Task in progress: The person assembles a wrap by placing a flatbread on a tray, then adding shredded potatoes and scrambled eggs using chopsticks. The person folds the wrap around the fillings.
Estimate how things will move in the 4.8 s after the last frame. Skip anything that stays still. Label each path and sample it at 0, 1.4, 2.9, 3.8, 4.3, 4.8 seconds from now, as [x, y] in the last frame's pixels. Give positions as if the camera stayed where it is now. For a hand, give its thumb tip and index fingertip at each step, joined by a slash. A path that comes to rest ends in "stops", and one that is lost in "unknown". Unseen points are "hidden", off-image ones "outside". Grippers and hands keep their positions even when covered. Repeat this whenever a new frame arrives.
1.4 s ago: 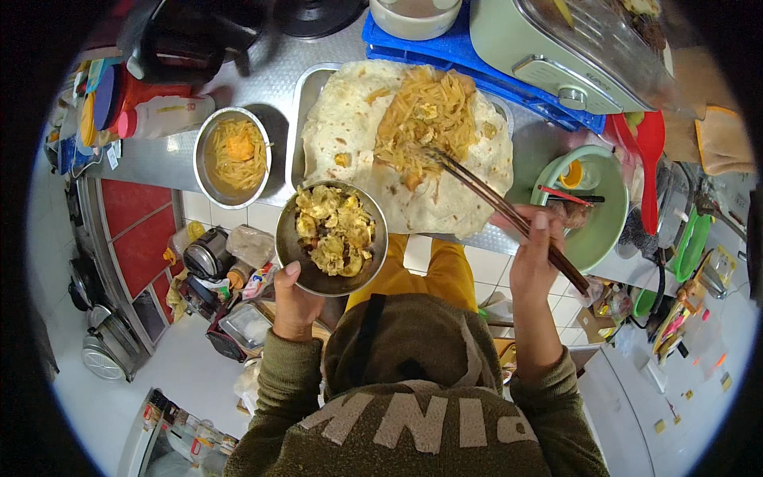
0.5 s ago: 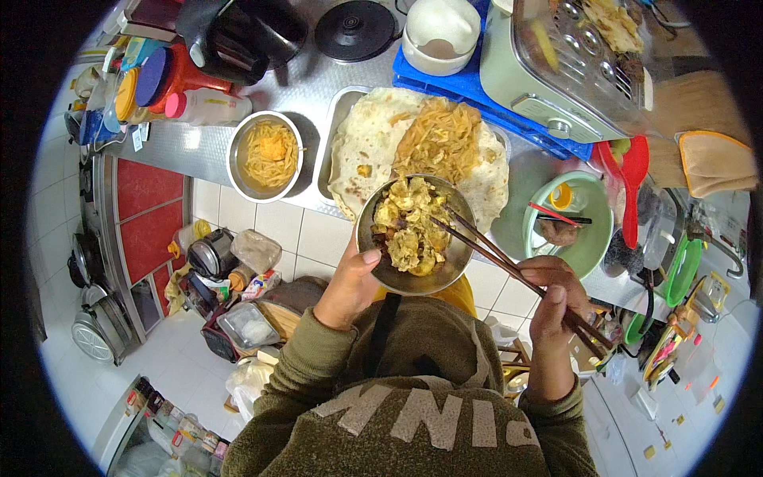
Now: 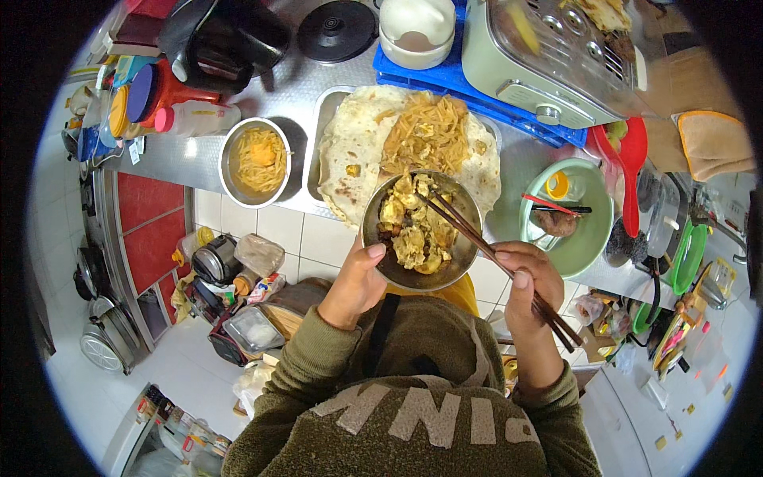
metal bowl of scrambled eggs: [421, 231] [396, 219] [397, 227] [360, 252] [350, 256] hidden
pair of dark wooden chopsticks: [501, 262] [494, 187] [503, 189] [525, 217] [508, 220] [517, 214]
left hand: [380, 246]/[396, 208] [363, 237]/[371, 204] [364, 242]/[378, 211] [325, 271]/[343, 237] [315, 277]/[336, 244] unknown
right hand: [516, 270]/[504, 258] [494, 182]/[491, 179] [492, 176]/[493, 169] [522, 205]/[520, 201] [505, 212]/[504, 206] [518, 202]/[516, 197]

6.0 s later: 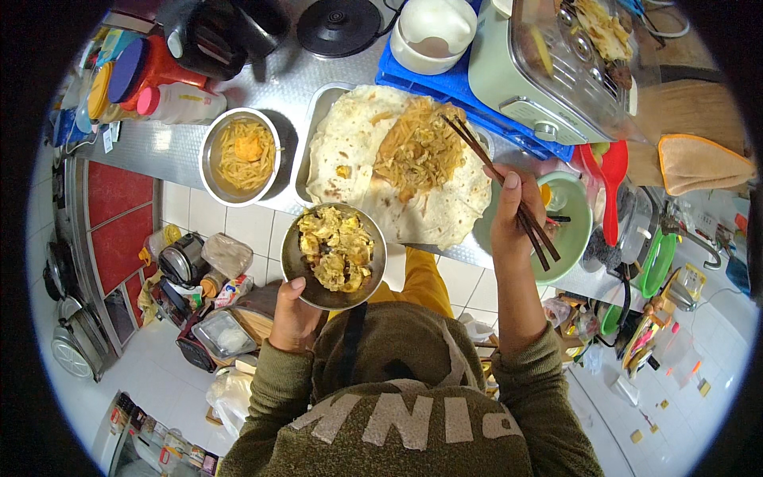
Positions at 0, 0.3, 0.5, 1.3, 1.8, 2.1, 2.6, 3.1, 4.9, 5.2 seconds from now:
metal bowl of scrambled eggs: [334, 255] [331, 255] [331, 258] [335, 256] [337, 253] [331, 254] [347, 258] [321, 265] stops
pair of dark wooden chopsticks: [503, 184] [507, 189] [510, 196] [513, 192] [510, 202] [507, 223] [455, 271] [395, 221] [503, 231] [488, 214]
left hand: [298, 280]/[318, 247] [294, 278]/[314, 247] [294, 280]/[314, 247] [299, 279]/[317, 244] [300, 277]/[318, 242] [297, 278]/[315, 243] [314, 281]/[325, 246] [293, 286]/[304, 253] stops
right hand: [511, 174]/[496, 170] [518, 180]/[503, 174] [523, 182]/[502, 177] [519, 181]/[507, 177] [507, 192]/[507, 183] [524, 214]/[511, 213] [479, 257]/[458, 266] [382, 211]/[382, 206] [514, 225]/[502, 219] [491, 204]/[482, 196]

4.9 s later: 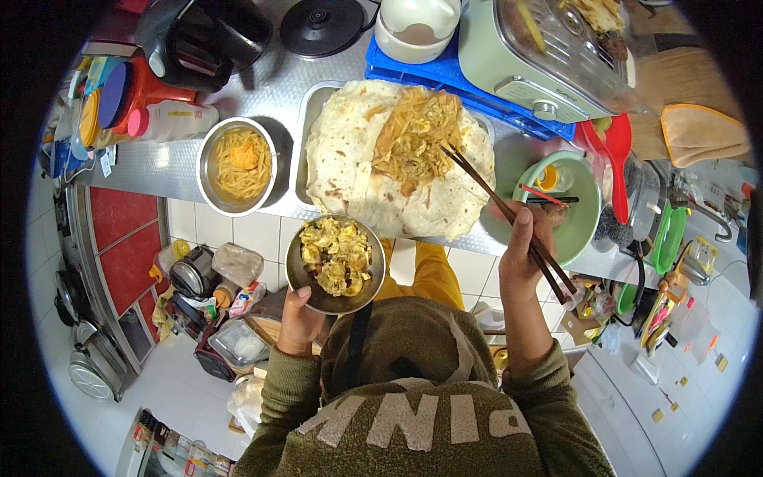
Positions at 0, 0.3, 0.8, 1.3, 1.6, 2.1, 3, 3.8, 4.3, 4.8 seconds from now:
metal bowl of scrambled eggs: [335, 265] [334, 265] [333, 264] [331, 263] [336, 257] [368, 250] [421, 235] [397, 239] [377, 245] [374, 244]
pair of dark wooden chopsticks: [510, 217] [493, 200] [466, 190] [466, 198] [481, 213] [467, 296] [512, 274] [502, 215] [503, 217] [510, 202]
right hand: [521, 209]/[509, 204] [495, 190]/[485, 183] [450, 179]/[453, 170] [453, 185]/[455, 178] [491, 210]/[480, 204] [489, 299]/[469, 287] [530, 277]/[506, 261] [499, 205]/[493, 199] [507, 203]/[490, 203] [516, 184]/[497, 183]

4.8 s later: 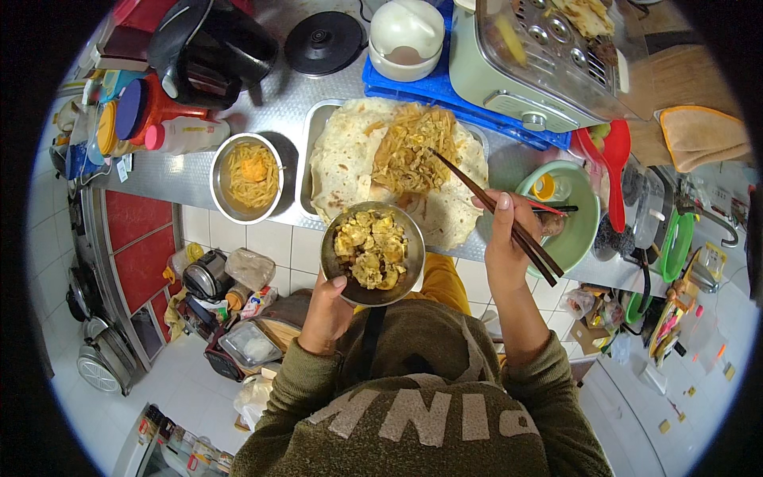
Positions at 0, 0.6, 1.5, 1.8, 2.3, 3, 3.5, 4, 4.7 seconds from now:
metal bowl of scrambled eggs: [371, 251] [364, 249] [347, 252] [338, 268] [329, 289] [349, 313] [396, 340] [530, 340] [601, 415]
pair of dark wooden chopsticks: [498, 213] [504, 214] [503, 249] [497, 256] [494, 248] [468, 295] [443, 359] [543, 397] [553, 425]
right hand: [503, 196]/[487, 194] [504, 198]/[492, 197] [522, 252]/[507, 236] [509, 243]/[490, 241] [514, 243]/[497, 242] [467, 296]/[469, 285] [441, 355]/[445, 347] [556, 407]/[544, 391] [549, 433]/[552, 426]

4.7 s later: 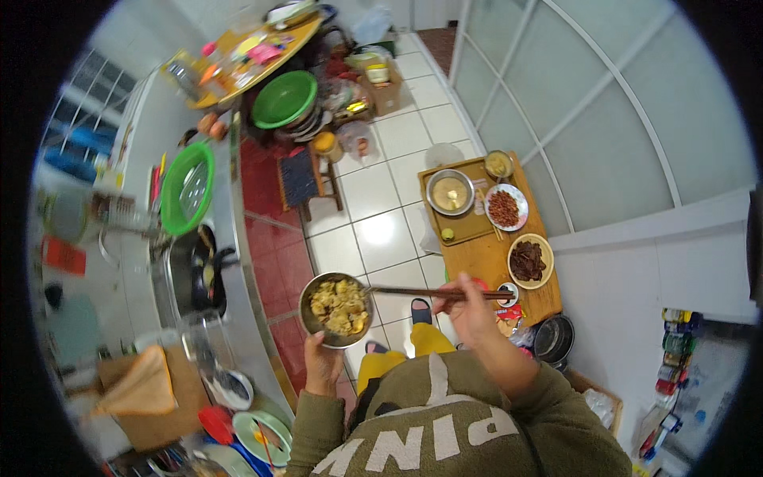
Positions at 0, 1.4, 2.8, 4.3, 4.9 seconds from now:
metal bowl of scrambled eggs: [336, 310] [463, 172] [476, 175] stops
pair of dark wooden chopsticks: [439, 292] [493, 292] [482, 176] stops
left hand: [320, 334]/[327, 308] [450, 166]/[449, 163] [412, 203]/[417, 194] [375, 299]/[374, 293] [371, 412]/[367, 407]
right hand: [464, 279]/[443, 293] [509, 299]/[500, 291] [475, 171]/[479, 167] [460, 189]/[467, 168] [434, 308]/[441, 309]

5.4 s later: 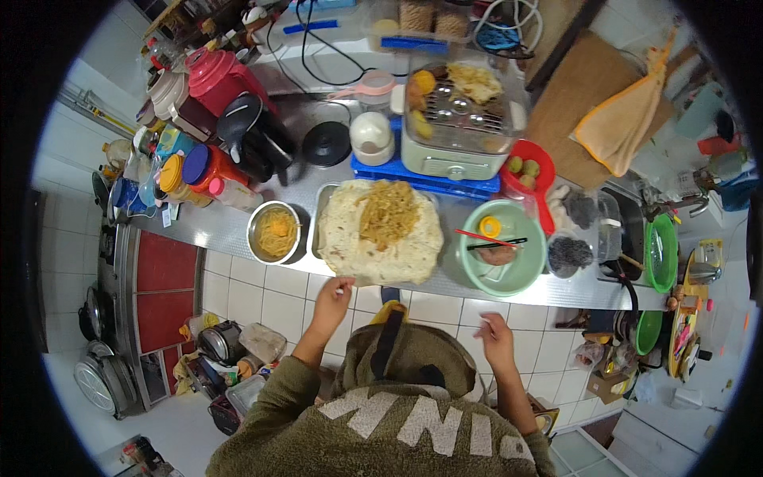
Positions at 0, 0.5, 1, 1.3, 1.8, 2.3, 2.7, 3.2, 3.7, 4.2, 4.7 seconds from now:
large thin flatbread: [380, 231] [380, 230] [385, 237] [383, 235] [388, 231] [395, 233] [396, 238] [393, 236] [382, 233] stops
left hand: [350, 288]/[353, 283] [332, 227]/[329, 210] [334, 218]/[327, 212] [339, 218]/[330, 214] [360, 220]/[351, 214] [390, 241]/[388, 229] [380, 242]/[388, 217] [382, 251]/[396, 228] [376, 253]/[382, 231] [370, 270]/[377, 249] [362, 286]/[361, 271]
right hand: [485, 327]/[484, 318] [429, 287]/[434, 270] [423, 279]/[437, 264] [424, 268]/[441, 257] [430, 252]/[440, 252] [428, 244]/[434, 248] [424, 256]/[430, 254] [411, 247]/[417, 238] [378, 242]/[383, 230] [377, 238]/[383, 228] [385, 240]/[384, 227]

